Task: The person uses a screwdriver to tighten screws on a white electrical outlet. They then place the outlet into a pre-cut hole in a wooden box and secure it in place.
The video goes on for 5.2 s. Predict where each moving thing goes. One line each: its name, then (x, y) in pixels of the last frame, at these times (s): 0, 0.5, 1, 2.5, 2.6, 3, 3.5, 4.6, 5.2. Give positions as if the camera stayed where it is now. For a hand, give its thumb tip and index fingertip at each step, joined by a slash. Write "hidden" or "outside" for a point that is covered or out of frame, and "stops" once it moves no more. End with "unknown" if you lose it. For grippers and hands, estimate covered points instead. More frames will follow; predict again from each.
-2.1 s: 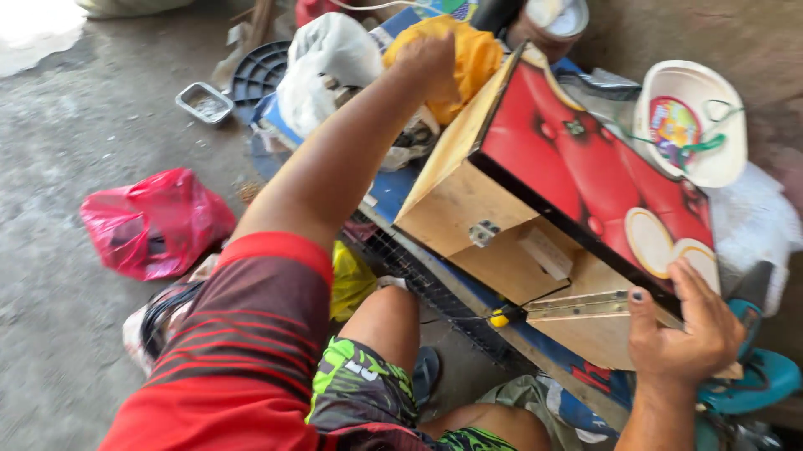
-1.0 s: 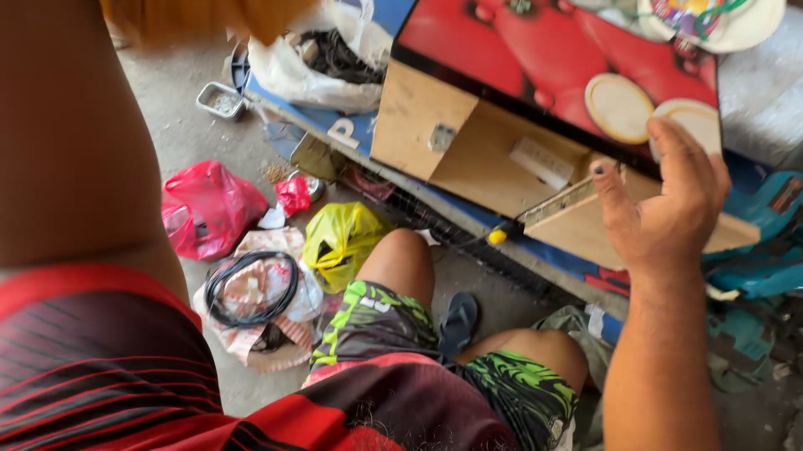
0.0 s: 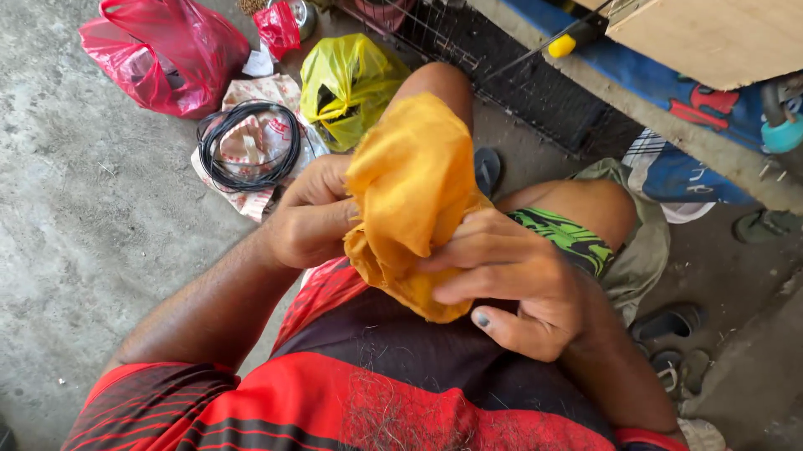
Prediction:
yellow cloth bag: (412, 207) (392, 162) (402, 152) hidden hidden hidden hidden hidden hidden
wooden box with red top: (703, 31) (703, 31) (703, 31) (703, 31) (703, 31) (703, 31) (703, 31) outside outside
left hand: (359, 209)/(395, 205) (332, 175)/(353, 177) (378, 187)/(397, 188) unknown
right hand: (478, 297)/(473, 294) (451, 236)/(492, 189) (408, 206)/(406, 189) outside outside outside outside outside outside

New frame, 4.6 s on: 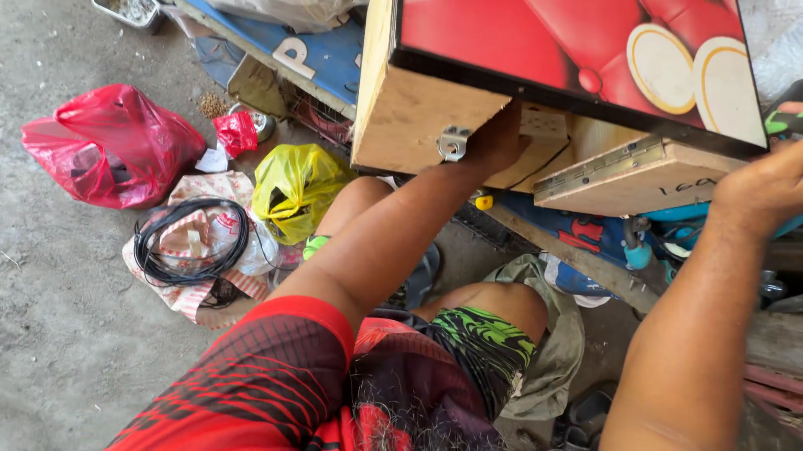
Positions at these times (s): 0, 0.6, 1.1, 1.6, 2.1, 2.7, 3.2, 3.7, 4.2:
green-handled screwdriver: (780, 123) (794, 112) (800, 115) (795, 114) (781, 114) (791, 109) hidden hidden hidden
white electrical outlet: (537, 123) (536, 117) (538, 122) (536, 117) (540, 116) (549, 114) (552, 114) (558, 111) (560, 109)
left hand: (531, 140)/(521, 86) (525, 127)/(519, 87) (519, 133)/(511, 88) (524, 129)/(512, 90) (527, 130)/(524, 91) (538, 125)/(539, 74) (539, 124)/(541, 83) (546, 111)/(549, 87) (545, 115)/(547, 90)

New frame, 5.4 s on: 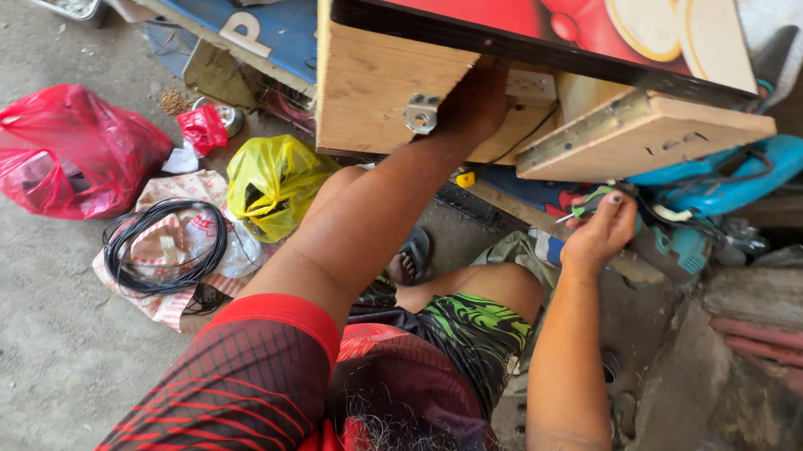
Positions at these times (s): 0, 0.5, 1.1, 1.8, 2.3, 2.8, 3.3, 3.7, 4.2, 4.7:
white electrical outlet: (527, 86) (535, 87) (544, 86) (538, 93) (533, 91) (534, 91) (533, 89) (532, 91) (531, 82) (529, 77)
left hand: (514, 101)/(508, 52) (522, 102)/(512, 70) (525, 90)/(507, 60) (515, 105)/(507, 66) (519, 106)/(509, 63) (522, 101)/(515, 67) (522, 99)/(514, 67) (521, 102)/(514, 69) (517, 88)/(509, 49) (512, 85)/(501, 60)
right hand: (619, 191)/(601, 193) (604, 191)/(590, 191) stops

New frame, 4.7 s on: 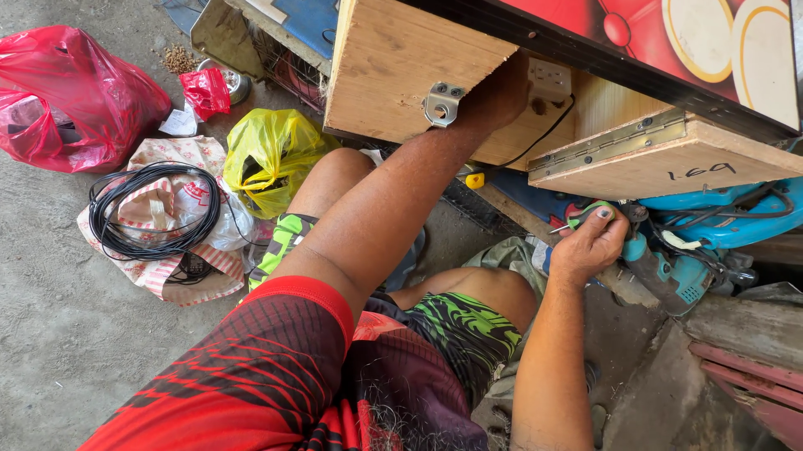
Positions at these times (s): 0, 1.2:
left hand: (529, 86)/(522, 59) (541, 85)/(534, 48)

